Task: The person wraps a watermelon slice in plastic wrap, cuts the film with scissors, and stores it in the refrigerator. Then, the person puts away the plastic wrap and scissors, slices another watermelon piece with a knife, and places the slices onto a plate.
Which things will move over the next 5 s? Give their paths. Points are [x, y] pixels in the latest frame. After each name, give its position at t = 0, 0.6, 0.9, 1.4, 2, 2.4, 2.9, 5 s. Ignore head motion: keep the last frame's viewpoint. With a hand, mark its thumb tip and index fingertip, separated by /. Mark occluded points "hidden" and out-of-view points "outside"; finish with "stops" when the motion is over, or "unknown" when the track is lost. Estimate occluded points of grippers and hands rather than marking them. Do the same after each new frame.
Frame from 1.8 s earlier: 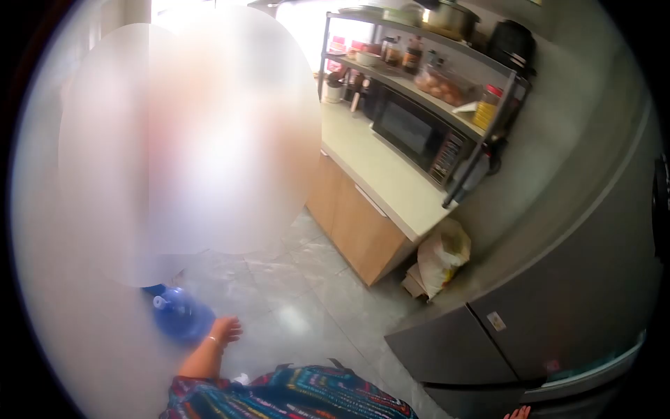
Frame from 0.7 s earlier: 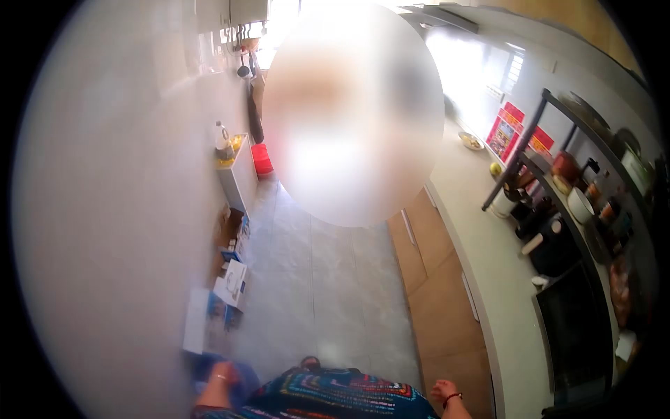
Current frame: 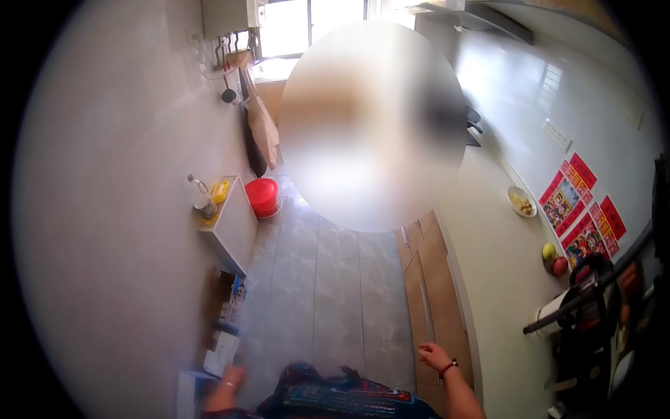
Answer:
blue-handled scissors: hidden hidden hidden hidden [293, 73] [293, 73] [293, 73] [312, 73]
left hand: [242, 372]/[242, 376] [249, 241]/[248, 245] [277, 195]/[275, 199] [251, 212]/[251, 216] [292, 123]/[290, 125] [277, 127]/[276, 129] [282, 91]/[281, 93] [301, 55]/[305, 57]
right hand: [418, 352]/[418, 347] [379, 243]/[381, 244] [384, 191]/[386, 194] [334, 127]/[333, 129] [336, 106]/[337, 108] [315, 86]/[314, 87] [306, 78]/[305, 79] [304, 72]/[310, 74]

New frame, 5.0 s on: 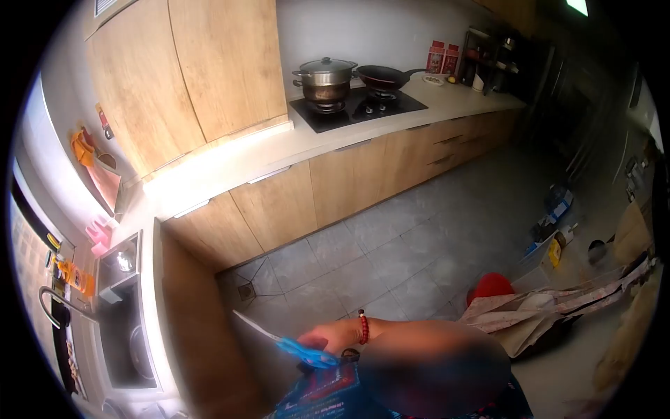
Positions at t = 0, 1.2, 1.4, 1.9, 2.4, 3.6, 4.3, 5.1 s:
roll of plastic wrap: hidden [391, 117] [415, 118] [426, 105] [442, 101] [439, 95] stops
blue-handled scissors: [288, 345] [483, 198] [500, 182] [493, 153] [487, 149] [455, 157] [450, 164] [468, 207]
wooden drawer: [440, 166] [440, 166] [440, 166] [440, 166] hidden [451, 150] [448, 151] [458, 148]
left hand: outside [398, 120]/[393, 125] [425, 119]/[416, 124] [436, 104]/[429, 110] [444, 100]/[446, 106] [443, 96]/[440, 104] [444, 97]/[441, 102] [446, 99]/[435, 104]
right hand: [319, 367]/[290, 355] [474, 203]/[475, 202] [494, 185]/[494, 185] [491, 153]/[489, 153] [483, 147]/[481, 148] [454, 154]/[450, 154] [450, 159]/[444, 161] [468, 205]/[467, 207]

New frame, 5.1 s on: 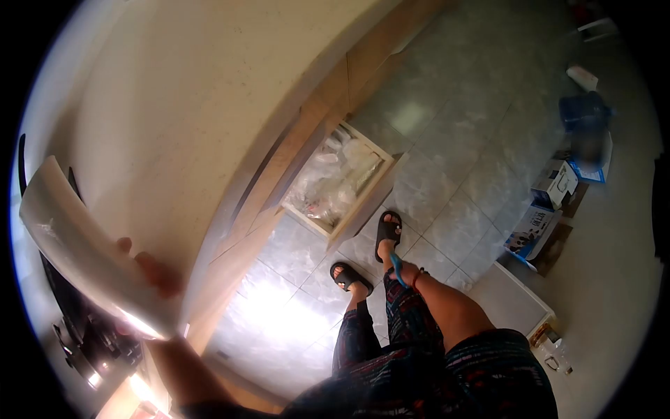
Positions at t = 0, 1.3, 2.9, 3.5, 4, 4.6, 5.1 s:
roll of plastic wrap: [86, 257] [342, 186] hidden hidden hidden hidden hidden
blue-handled scissors: [396, 264] [402, 258] [444, 248] [286, 396] outside outside outside
left hand: [120, 311]/[129, 235] [329, 239]/[311, 218] [288, 362]/[281, 353] [346, 402]/[342, 392] outside outside outside
right hand: [391, 276]/[391, 268] [395, 266]/[399, 258] [425, 262]/[437, 237] [326, 406]/[280, 395] outside outside outside

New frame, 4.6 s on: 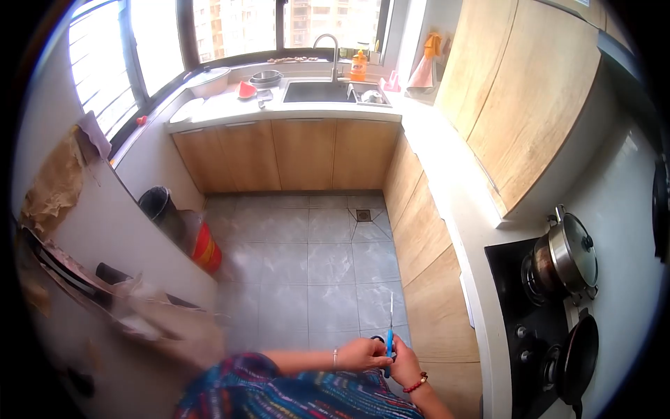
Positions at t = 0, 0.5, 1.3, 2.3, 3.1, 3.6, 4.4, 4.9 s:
blue-handled scissors: [390, 334] [398, 216] [371, 107] [315, 82] [342, 76] [396, 76] [426, 62] [429, 49]
left hand: [390, 360]/[379, 360] [297, 262]/[295, 270] [312, 134]/[309, 137] [320, 84]/[321, 88] [339, 80]/[341, 81] [359, 91]/[359, 92] [339, 101]/[337, 103] [340, 102]/[338, 104]
right hand: [381, 357]/[390, 334] [396, 233]/[397, 208] [372, 107]/[366, 111] [319, 86]/[319, 75] [341, 79]/[348, 74] [390, 77]/[400, 76] [416, 65]/[428, 62] [432, 55]/[427, 46]

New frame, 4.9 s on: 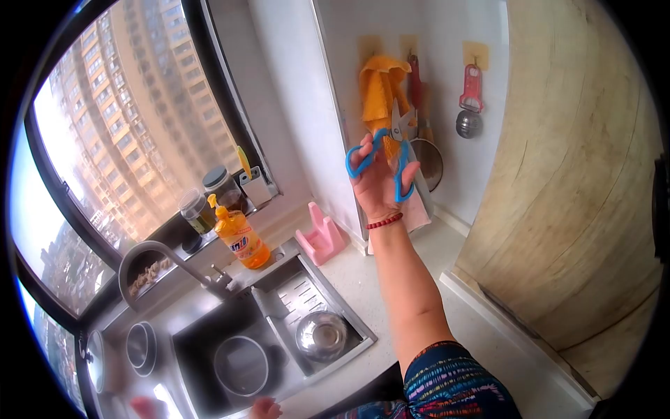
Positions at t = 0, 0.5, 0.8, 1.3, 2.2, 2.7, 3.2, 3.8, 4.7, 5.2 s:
blue-handled scissors: [394, 141] [300, 252] [259, 350] [247, 365] [259, 170] [252, 160] [249, 148] [248, 155] stops
left hand: [275, 405]/[273, 400] [265, 406]/[263, 402] [251, 355]/[260, 350] [243, 358]/[250, 354] [284, 393]/[276, 393] [286, 393]/[278, 396] [286, 393]/[277, 396] [287, 394]/[279, 397] [283, 390]/[276, 397] [268, 404]/[259, 400]
right hand: [421, 167]/[381, 132] [315, 277]/[304, 253] [277, 360]/[269, 344] [274, 369]/[252, 356] [268, 166]/[269, 161] [253, 155]/[255, 150] [244, 151]/[254, 142] [237, 197]/[240, 189] [249, 181]/[256, 178] [193, 320]/[191, 299]

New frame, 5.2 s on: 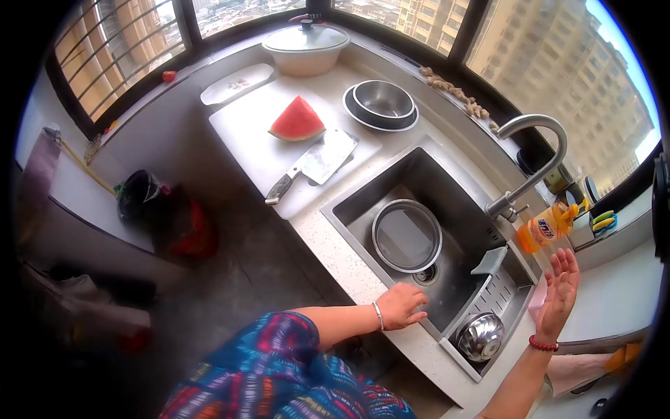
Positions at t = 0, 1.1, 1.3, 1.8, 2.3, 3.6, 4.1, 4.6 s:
steel cleaver: [320, 161] [323, 162] [327, 161] [333, 161] [316, 145] [297, 134] [276, 122] [272, 120]
watermelon wedge: [297, 120] [297, 120] [297, 120] [297, 120] [294, 121] [267, 116] stops
left hand: [420, 317]/[420, 303] [218, 175]/[222, 171] [233, 148]/[239, 149] [282, 99]/[289, 108] [297, 99]/[303, 110] [258, 97]/[267, 106] stops
right hand: [565, 274]/[565, 252] [274, 177]/[300, 159] [284, 183]/[306, 160] [280, 176]/[308, 169] [270, 154]/[289, 152] [255, 145]/[274, 142] [239, 134]/[256, 124] [237, 133]/[252, 121]

